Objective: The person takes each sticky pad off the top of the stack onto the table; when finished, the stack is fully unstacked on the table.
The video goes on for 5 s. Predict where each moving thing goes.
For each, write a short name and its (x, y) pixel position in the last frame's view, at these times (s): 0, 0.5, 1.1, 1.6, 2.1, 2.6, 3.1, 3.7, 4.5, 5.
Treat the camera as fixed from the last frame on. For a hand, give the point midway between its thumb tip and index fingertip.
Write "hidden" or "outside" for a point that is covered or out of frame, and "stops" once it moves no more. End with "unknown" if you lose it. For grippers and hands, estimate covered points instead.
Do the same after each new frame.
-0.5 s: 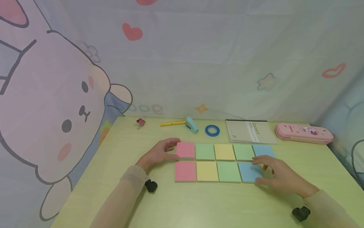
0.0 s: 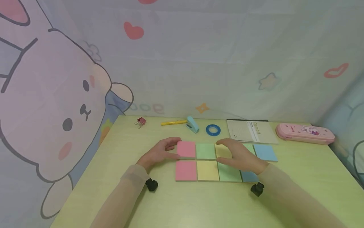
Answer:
pink sticky pad: (187, 149) (186, 149) (191, 145) (230, 144) (253, 153) (269, 166) (278, 173) (277, 172) (276, 172) (274, 172)
right hand: (213, 149) (186, 148) (190, 144) (226, 145) (247, 153) (262, 167) (271, 175) stops

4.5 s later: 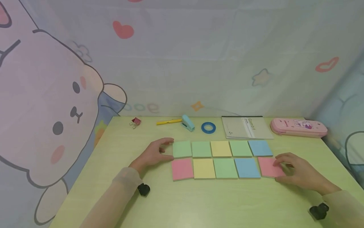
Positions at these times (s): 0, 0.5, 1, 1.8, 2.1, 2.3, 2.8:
left hand: (173, 146) (173, 146) (174, 163) (176, 167) (176, 166) (175, 158) (175, 146)

